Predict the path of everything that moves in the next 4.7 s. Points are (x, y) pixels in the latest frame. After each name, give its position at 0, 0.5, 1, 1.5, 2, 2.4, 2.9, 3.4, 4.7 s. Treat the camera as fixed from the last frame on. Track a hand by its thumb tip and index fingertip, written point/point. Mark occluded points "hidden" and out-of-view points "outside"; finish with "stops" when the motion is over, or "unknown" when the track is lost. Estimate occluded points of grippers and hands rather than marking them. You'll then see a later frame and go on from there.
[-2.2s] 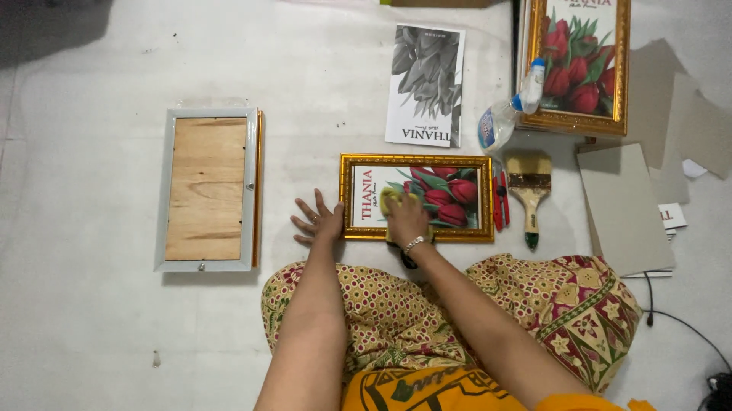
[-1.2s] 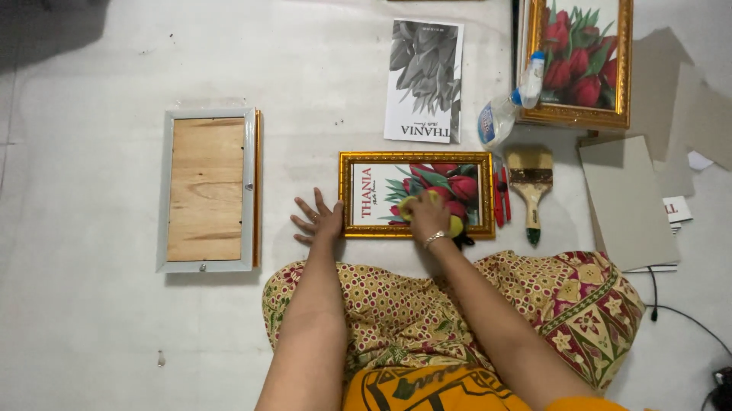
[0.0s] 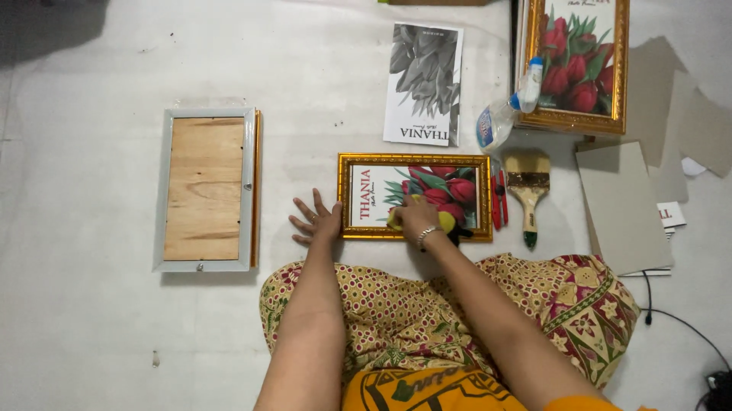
yellow and black cleaning cloth: (424, 220) (398, 219) (509, 222) (385, 220) (470, 216) (471, 212) (378, 209) (463, 210) (443, 203)
right hand: (404, 221)/(395, 220) (385, 225)/(375, 223) (481, 220)/(479, 218) (364, 228)/(363, 222) (445, 217)/(438, 214) (448, 211)/(445, 207) (358, 216)/(355, 204) (464, 202)/(469, 187) (441, 189)/(452, 176)

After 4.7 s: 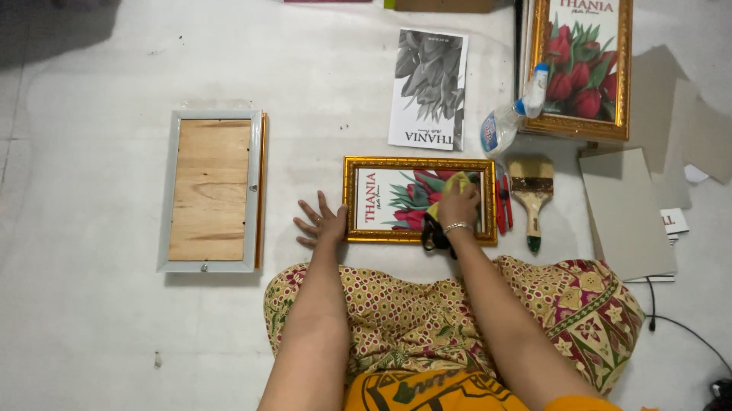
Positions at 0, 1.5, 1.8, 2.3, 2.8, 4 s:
yellow and black cleaning cloth: (447, 207) (452, 202) (405, 204) (382, 203) (386, 193) (428, 226)
right hand: (445, 193)/(457, 180) (459, 186)/(477, 175) (403, 190)/(416, 172) (363, 203)/(357, 191) (370, 190)/(369, 184) (416, 229)/(403, 227)

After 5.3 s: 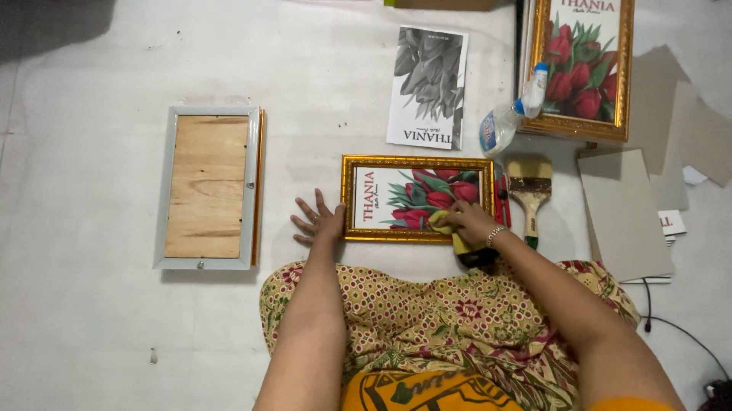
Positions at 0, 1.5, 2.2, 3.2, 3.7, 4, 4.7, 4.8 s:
yellow and black cleaning cloth: (461, 234) (462, 217) (457, 197) (457, 211) (458, 248) (459, 216) (455, 218) (460, 201)
right hand: (456, 228)/(440, 224) (461, 210)/(466, 190) (467, 177)/(481, 171) (465, 188)/(479, 182) (464, 224)/(476, 220) (465, 192)/(478, 185) (444, 213)/(434, 207) (450, 193)/(441, 187)

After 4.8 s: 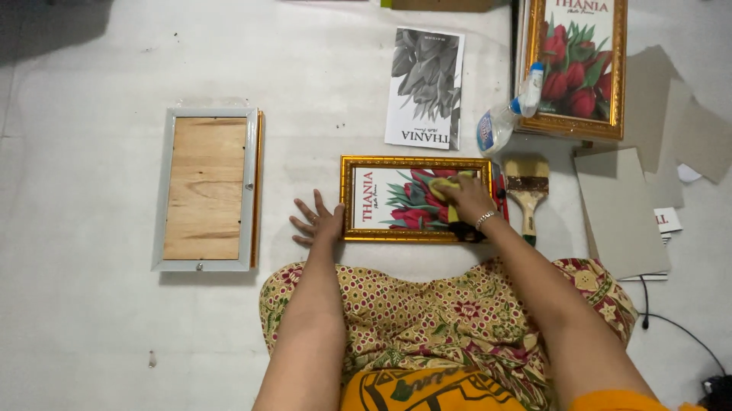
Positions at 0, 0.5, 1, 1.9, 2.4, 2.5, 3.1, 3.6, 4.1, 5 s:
yellow and black cleaning cloth: (456, 202) (413, 223) (427, 192) (386, 221) (395, 188) (391, 196) (386, 186) (384, 205) (381, 215) (460, 204)
right hand: (446, 194)/(438, 188) (400, 232)/(388, 222) (417, 184)/(405, 173) (368, 232)/(360, 226) (378, 184)/(371, 173) (370, 197)/(366, 189) (368, 193)/(361, 178) (366, 211)/(356, 188) (366, 216)/(363, 209) (466, 189)/(464, 177)

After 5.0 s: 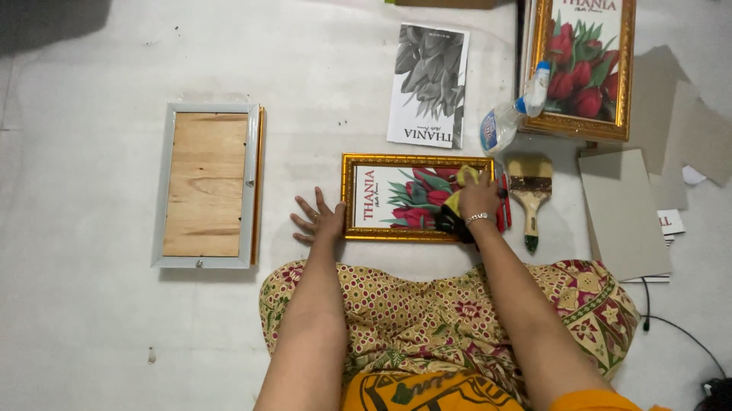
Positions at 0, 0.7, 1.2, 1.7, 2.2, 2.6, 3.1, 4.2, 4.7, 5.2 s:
yellow and black cleaning cloth: (461, 202) (363, 213) (457, 220) (391, 222) (449, 231) (450, 225) (385, 220) (390, 222) (465, 227) (504, 205)
right hand: (467, 187)/(466, 175) (360, 206)/(357, 184) (467, 205)/(468, 195) (379, 211)/(379, 202) (439, 220)/(430, 210) (425, 223)/(415, 216) (370, 230)/(364, 221) (366, 224)/(365, 220) (444, 226)/(439, 218) (473, 186)/(477, 183)

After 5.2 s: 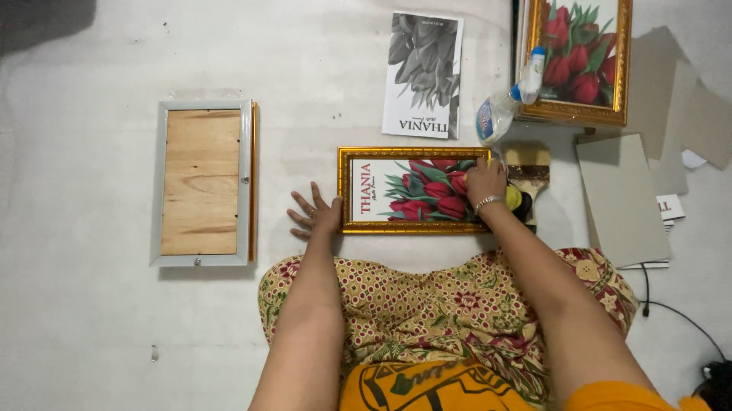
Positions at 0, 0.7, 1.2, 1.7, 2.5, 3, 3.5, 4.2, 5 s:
yellow and black cleaning cloth: (503, 195) (460, 209) (427, 194) (421, 175) (386, 171) (380, 223) (377, 180) (441, 186) (456, 199)
right hand: (471, 177)/(476, 174) (441, 220)/(430, 208) (411, 190)/(406, 180) (411, 171)/(404, 161) (370, 169)/(367, 161) (361, 223)/(359, 217) (358, 170)/(358, 162) (436, 176)/(447, 160) (456, 189)/(459, 175)

